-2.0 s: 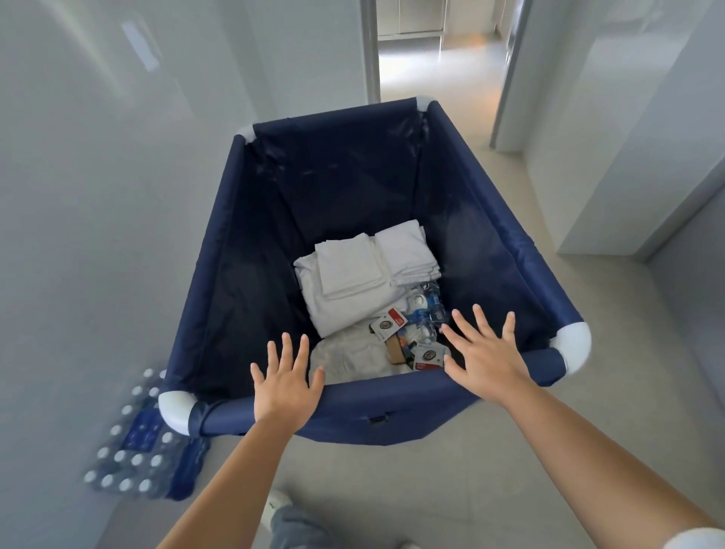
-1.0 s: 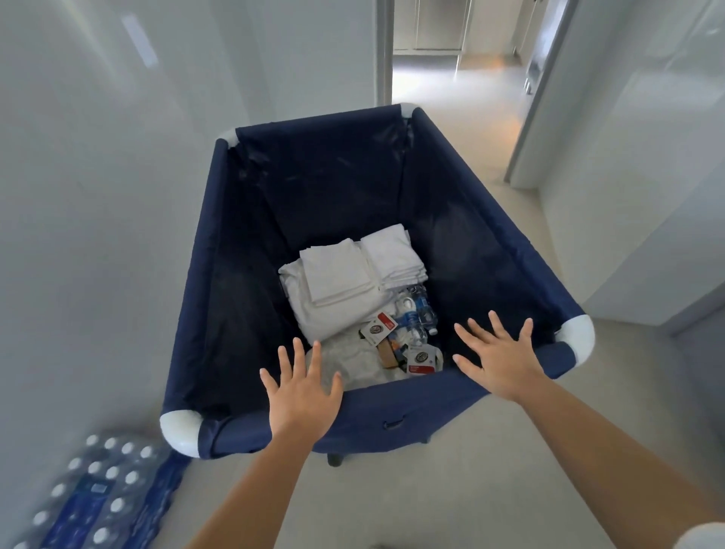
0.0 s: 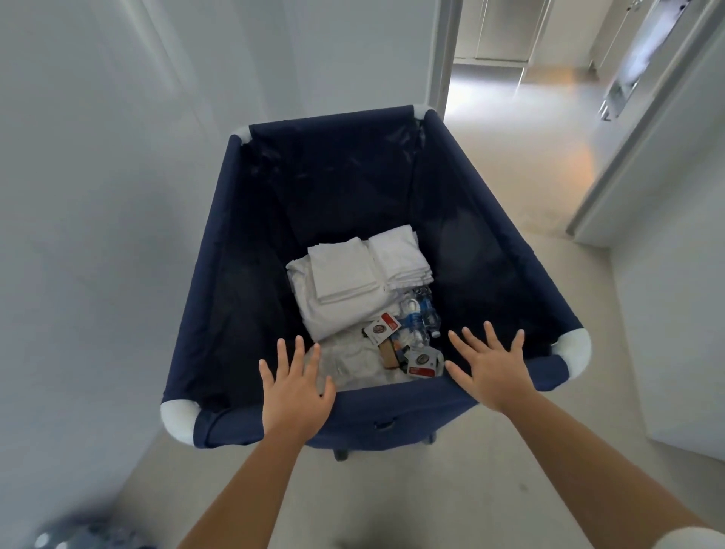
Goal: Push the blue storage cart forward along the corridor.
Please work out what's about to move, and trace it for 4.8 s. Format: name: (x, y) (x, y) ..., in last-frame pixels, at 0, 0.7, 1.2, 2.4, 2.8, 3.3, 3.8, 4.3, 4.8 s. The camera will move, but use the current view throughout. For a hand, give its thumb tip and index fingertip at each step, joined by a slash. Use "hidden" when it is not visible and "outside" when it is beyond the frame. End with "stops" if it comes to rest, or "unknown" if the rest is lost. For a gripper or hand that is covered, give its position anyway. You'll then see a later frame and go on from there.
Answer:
blue storage cart: (360, 272) (322, 175) (312, 136) (278, 109) (274, 112) (270, 121) (264, 138) (250, 166) (221, 199)
left hand: (327, 373)/(313, 338) (285, 243)/(282, 226) (271, 195)/(273, 182) (240, 154)/(246, 144) (241, 155)/(245, 146) (235, 166)/(241, 158) (221, 188)/(226, 177) (204, 222)/(207, 207) (172, 261)/(180, 243)
right hand: (447, 359)/(450, 325) (369, 241)/(376, 222) (340, 195)/(349, 181) (292, 160)/(308, 149) (279, 160)/(296, 150) (276, 172)/(295, 162) (265, 195)/(283, 184) (250, 230)/(270, 212) (227, 269)/(254, 247)

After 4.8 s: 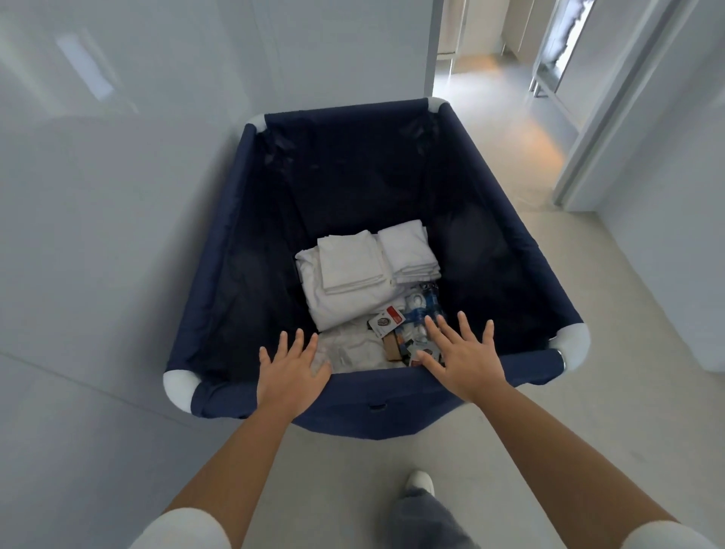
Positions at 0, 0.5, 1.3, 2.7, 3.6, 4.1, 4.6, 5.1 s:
blue storage cart: (366, 263) (367, 320) (368, 263) (326, 136) (321, 140) (320, 139) (320, 140) (314, 142)
left hand: (325, 358)/(313, 329) (325, 430)/(308, 389) (328, 360)/(310, 329) (295, 198)/(291, 184) (294, 197)/(290, 181) (281, 191)/(281, 179) (283, 191)/(280, 182) (284, 194)/(278, 173)
right hand: (418, 349)/(426, 311) (435, 419)/(453, 367) (424, 348)/(438, 306) (353, 189)/(366, 168) (352, 192)/(363, 173) (349, 192)/(362, 169) (343, 191)/(353, 171) (320, 194)/(334, 175)

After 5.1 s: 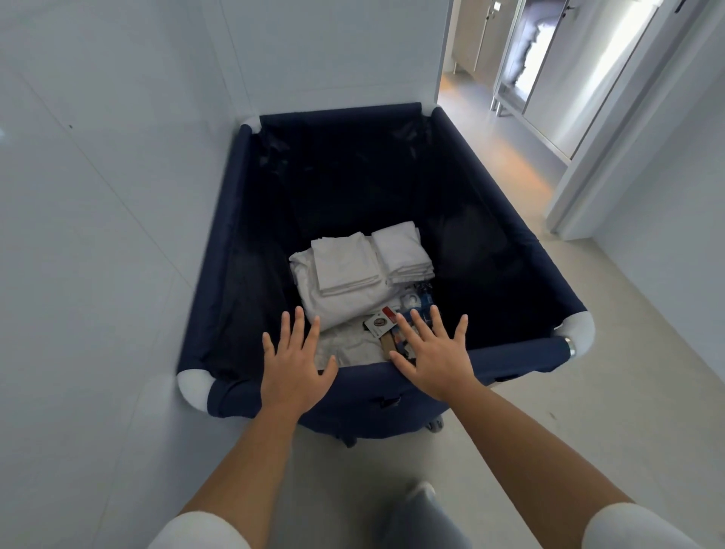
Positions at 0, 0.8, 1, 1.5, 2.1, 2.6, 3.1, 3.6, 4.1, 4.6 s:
blue storage cart: (366, 266) (369, 263) (368, 264) (366, 265) (365, 267) (365, 269) (359, 271) (364, 271) (390, 264) (404, 255)
left hand: (333, 355)/(313, 315) (342, 356)/(325, 318) (342, 356)/(327, 318) (314, 358)/(302, 323) (293, 365)/(285, 334) (292, 362)/(281, 332) (290, 361)/(280, 327) (281, 363)/(270, 331) (394, 347)/(377, 309) (418, 341)/(394, 313)
right hand: (390, 349)/(399, 309) (402, 344)/(408, 305) (402, 345)/(407, 306) (389, 350)/(395, 314) (381, 353)/(387, 318) (381, 353)/(386, 319) (382, 352)/(387, 319) (390, 362)/(391, 319) (494, 337)/(491, 298) (493, 337)/(483, 304)

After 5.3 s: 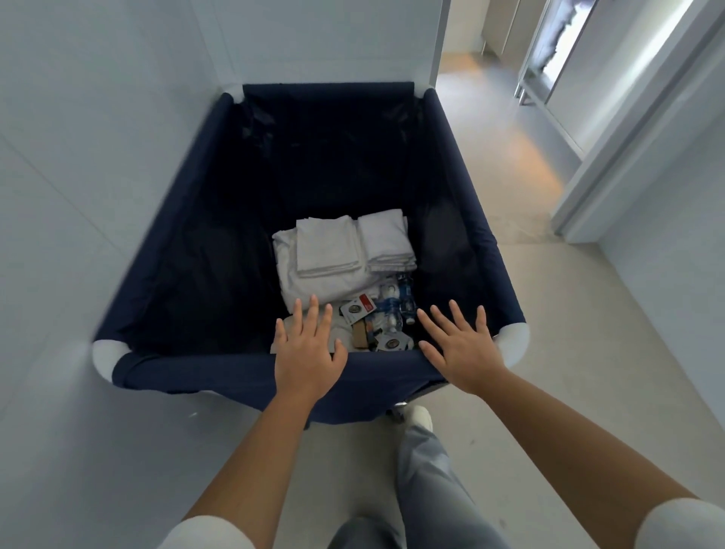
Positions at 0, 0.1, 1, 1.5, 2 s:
right hand: (421, 339)/(419, 305) (422, 338)/(420, 305) (423, 337)/(422, 303) (420, 336)/(422, 300) (421, 334)/(434, 290)

